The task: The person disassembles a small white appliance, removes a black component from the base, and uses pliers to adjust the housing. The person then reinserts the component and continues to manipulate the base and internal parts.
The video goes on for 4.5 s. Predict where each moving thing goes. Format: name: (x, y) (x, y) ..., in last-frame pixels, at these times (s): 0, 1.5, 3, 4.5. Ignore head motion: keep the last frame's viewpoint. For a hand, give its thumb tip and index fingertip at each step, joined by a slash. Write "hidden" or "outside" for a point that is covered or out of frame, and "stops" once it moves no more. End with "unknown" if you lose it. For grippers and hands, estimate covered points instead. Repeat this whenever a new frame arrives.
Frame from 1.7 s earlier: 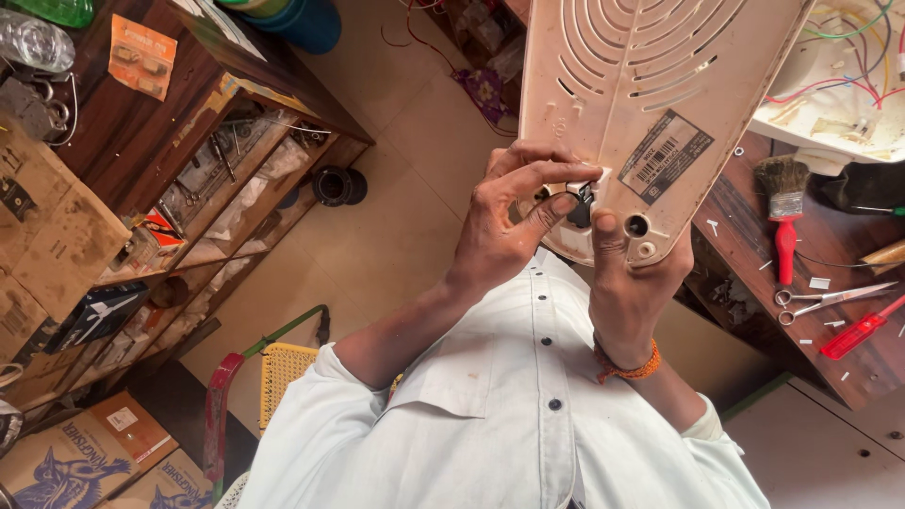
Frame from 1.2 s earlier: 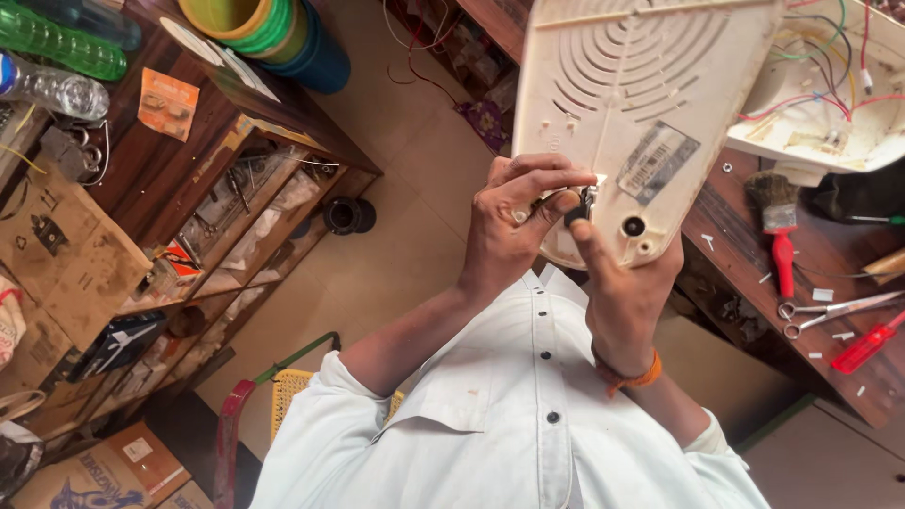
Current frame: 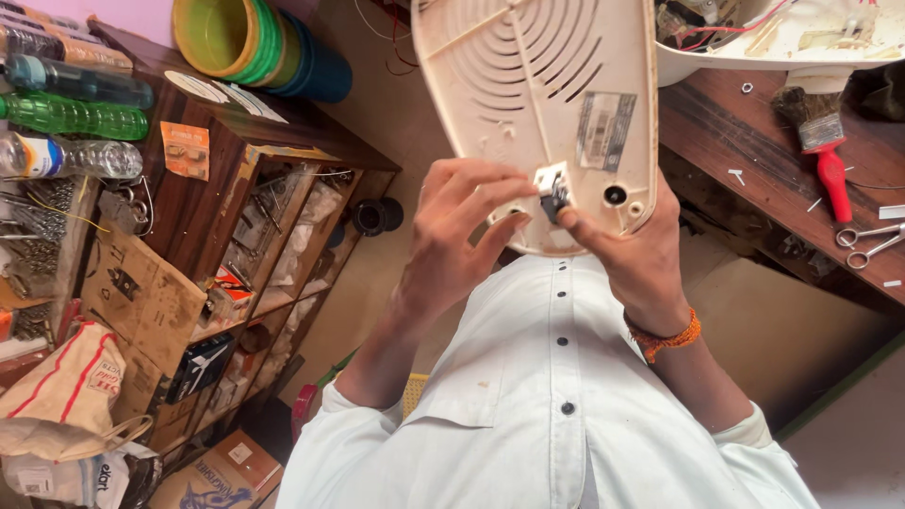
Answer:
white vented plastic appliance base plate: (534, 88) (516, 101) (511, 93) (471, 118)
small black overload switch: (554, 202) (534, 221) (531, 218) (494, 213)
left hand: (535, 214)/(536, 182) (524, 237)/(509, 204) (515, 237)/(497, 192) (486, 230)/(469, 192)
right hand: (557, 213)/(587, 155) (535, 224)/(611, 142) (532, 225)/(562, 194) (496, 217)/(512, 196)

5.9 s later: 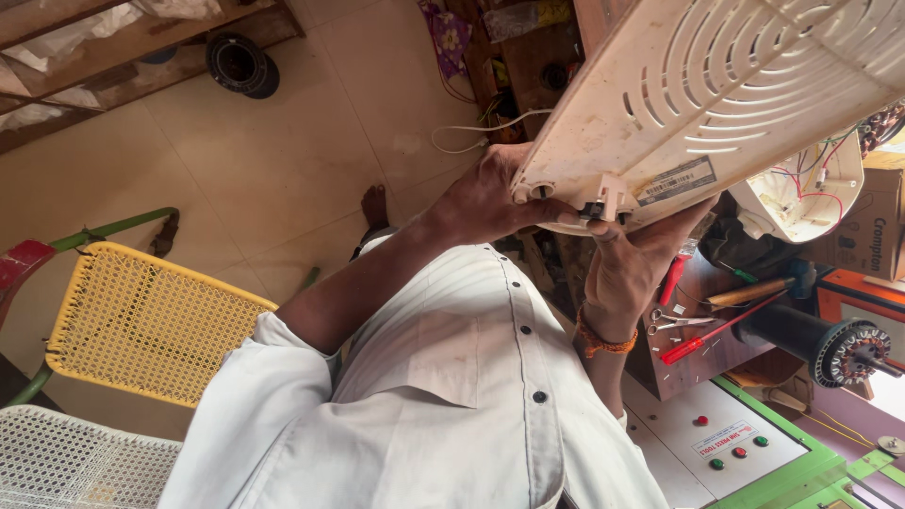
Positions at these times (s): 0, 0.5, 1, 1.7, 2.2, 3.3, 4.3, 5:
white vented plastic appliance base plate: (693, 96) (587, 92) (545, 98) (540, 83) (575, 77) (572, 80) (604, 89) (632, 64)
small black overload switch: (591, 211) (524, 220) (519, 225) (528, 215) (544, 196) (544, 199) (575, 195) (586, 184)
left hand: (576, 221)/(578, 168) (515, 230)/(514, 173) (510, 237)/(471, 136) (527, 223)/(471, 138) (535, 202)/(492, 140) (517, 184)/(502, 154) (569, 224)/(573, 167) (580, 210)/(605, 149)
right hand: (599, 227)/(708, 169) (531, 235)/(647, 177) (510, 230)/(637, 190) (532, 221)/(645, 162) (542, 205)/(667, 146) (605, 200)/(617, 141) (612, 187)/(612, 144) (631, 180)/(635, 141)

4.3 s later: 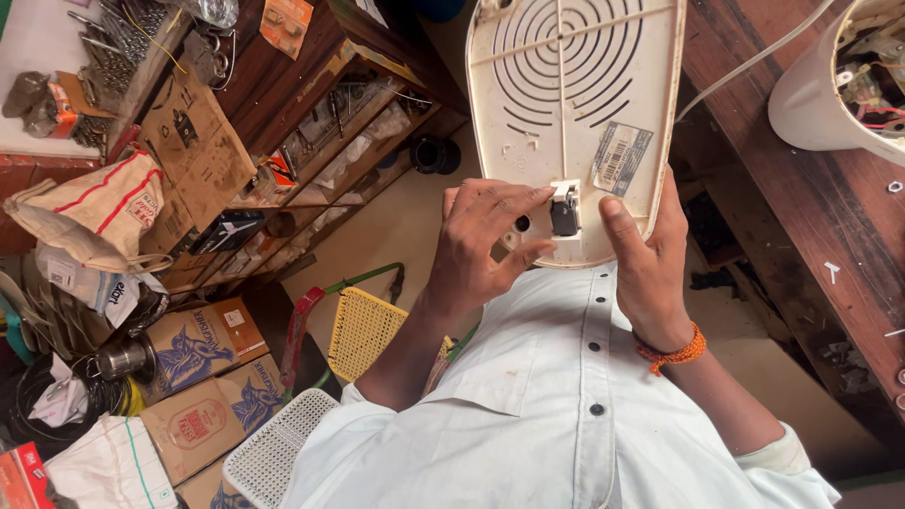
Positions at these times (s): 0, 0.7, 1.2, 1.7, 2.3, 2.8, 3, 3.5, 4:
white vented plastic appliance base plate: (566, 110) (584, 79) (539, 135) (540, 96) (655, 54) (567, 65) (553, 77) (560, 70) (632, 103)
small black overload switch: (564, 215) (572, 203) (561, 238) (583, 213) (556, 200) (551, 172) (549, 165) (545, 184) (556, 203)
left hand: (557, 245)/(546, 189) (569, 229)/(558, 167) (578, 241)/(561, 216) (425, 222)/(409, 145) (534, 239)/(495, 146) (553, 194)/(548, 156) (531, 180)/(536, 152) (540, 205)/(536, 174) (555, 229)/(558, 196)
right hand: (607, 200)/(621, 153) (634, 188)/(647, 143) (620, 211)/(624, 167) (629, 194)/(590, 134) (595, 204)/(609, 168) (576, 197)/(587, 142) (597, 179)/(577, 146) (712, 140)/(699, 124) (757, 152)/(726, 97)

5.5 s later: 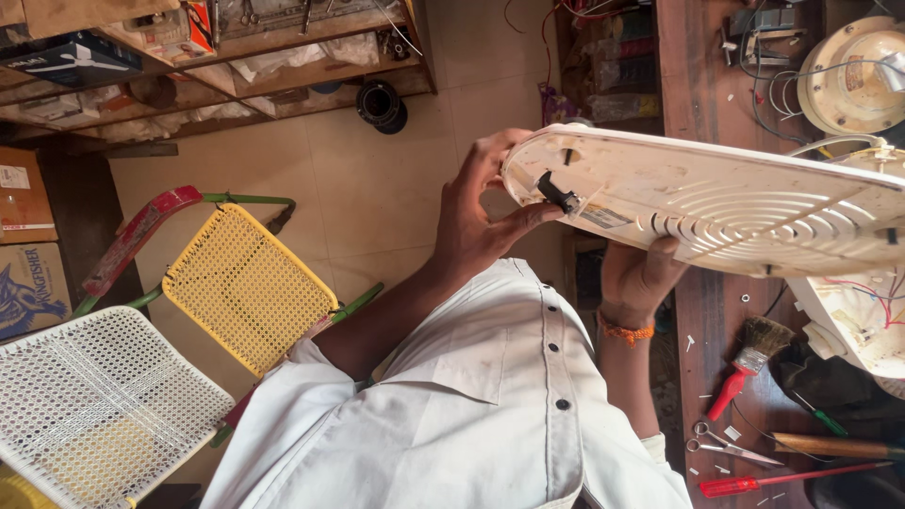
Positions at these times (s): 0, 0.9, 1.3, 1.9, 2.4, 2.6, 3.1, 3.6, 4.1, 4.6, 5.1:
white vented plastic appliance base plate: (693, 205) (621, 130) (644, 185) (585, 178) (618, 155) (660, 187) (642, 213) (657, 219) (614, 230) (629, 206) (651, 145)
small black overload switch: (557, 194) (553, 137) (587, 208) (542, 157) (513, 123) (525, 142) (522, 182) (536, 210) (554, 248) (571, 251) (595, 220)
left hand: (561, 210)/(527, 131) (534, 151)/(522, 103) (577, 216)/(564, 153) (457, 125)/(535, 102) (465, 173)/(504, 135) (485, 175)/(516, 150) (509, 179)/(531, 166) (552, 209)/(563, 190) (523, 300)/(542, 310) (554, 304)/(565, 301) (580, 263)/(599, 260)
right hand: (670, 248)/(693, 197) (762, 224)/(742, 165) (715, 203)/(712, 157) (659, 249)/(664, 236) (747, 221)/(779, 168) (819, 277)/(804, 209) (772, 262)/(814, 220) (796, 256)/(814, 209) (792, 287)/(812, 262) (764, 281)/(791, 263) (644, 222)/(631, 189)

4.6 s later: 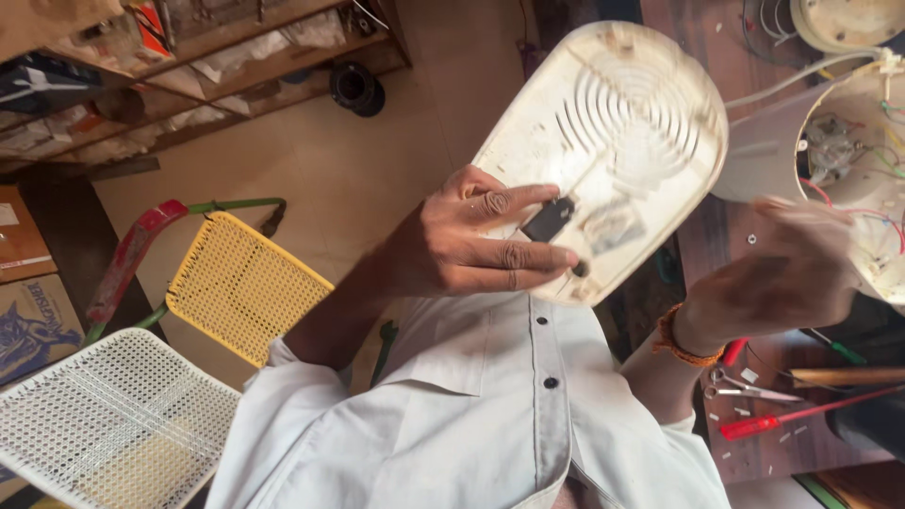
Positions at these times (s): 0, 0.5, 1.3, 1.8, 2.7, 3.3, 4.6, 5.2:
white vented plastic appliance base plate: (605, 163) (626, 91) (652, 100) (566, 59) (485, 24) (477, 43) (489, 29) (506, 34)
small black overload switch: (549, 219) (575, 181) (604, 224) (565, 174) (676, 171) (598, 192) (521, 139) (528, 143)
left hand: (538, 277)/(548, 273) (565, 229)/(584, 223) (582, 238)/(575, 200) (541, 193)/(536, 158) (482, 146)/(478, 124) (466, 155)/(456, 128) (525, 167)/(495, 118) (528, 173)/(496, 124)
right hand: (758, 226)/(786, 202) (628, 176)/(612, 142) (642, 194)/(641, 148) (550, 181)/(572, 147) (699, 170)/(694, 150) (611, 199)/(607, 181) (522, 124)/(543, 107) (516, 155)/(541, 126)

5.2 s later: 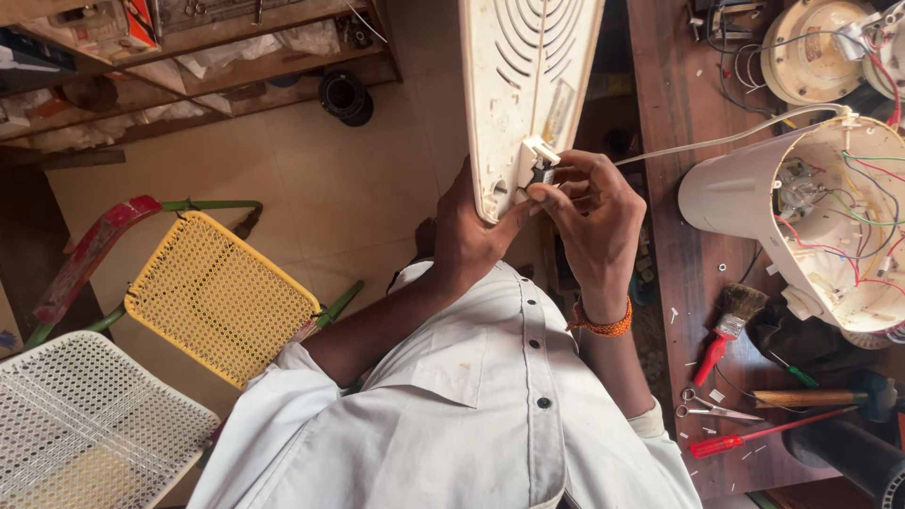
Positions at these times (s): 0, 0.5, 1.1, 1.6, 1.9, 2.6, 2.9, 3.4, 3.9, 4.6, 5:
white vented plastic appliance base plate: (529, 71) (572, 56) (580, 66) (688, 149) (698, 168) (755, 194) (739, 220) (704, 243) (698, 265) (673, 284) (659, 294)
small black overload switch: (542, 174) (565, 151) (587, 142) (586, 220) (586, 228) (629, 275) (623, 268) (626, 281) (638, 304) (635, 303) (621, 308)
left hand: (539, 202)/(511, 153) (540, 180)/(529, 96) (582, 177)/(545, 88) (554, 238)/(574, 99) (568, 242)/(585, 114) (626, 290)/(628, 171) (634, 294)/(632, 242) (634, 304)/(632, 252) (638, 324)/(648, 271) (634, 316)/(645, 280) (619, 310)/(623, 296)
right hand: (530, 184)/(555, 159) (563, 147)/(600, 109) (584, 138)/(614, 96) (574, 233)/(613, 184) (554, 239)/(577, 202) (604, 266)/(631, 246) (609, 270)/(633, 251) (618, 278)/(642, 263) (631, 300)/(652, 284) (627, 297)/(647, 291) (603, 303)/(631, 296)

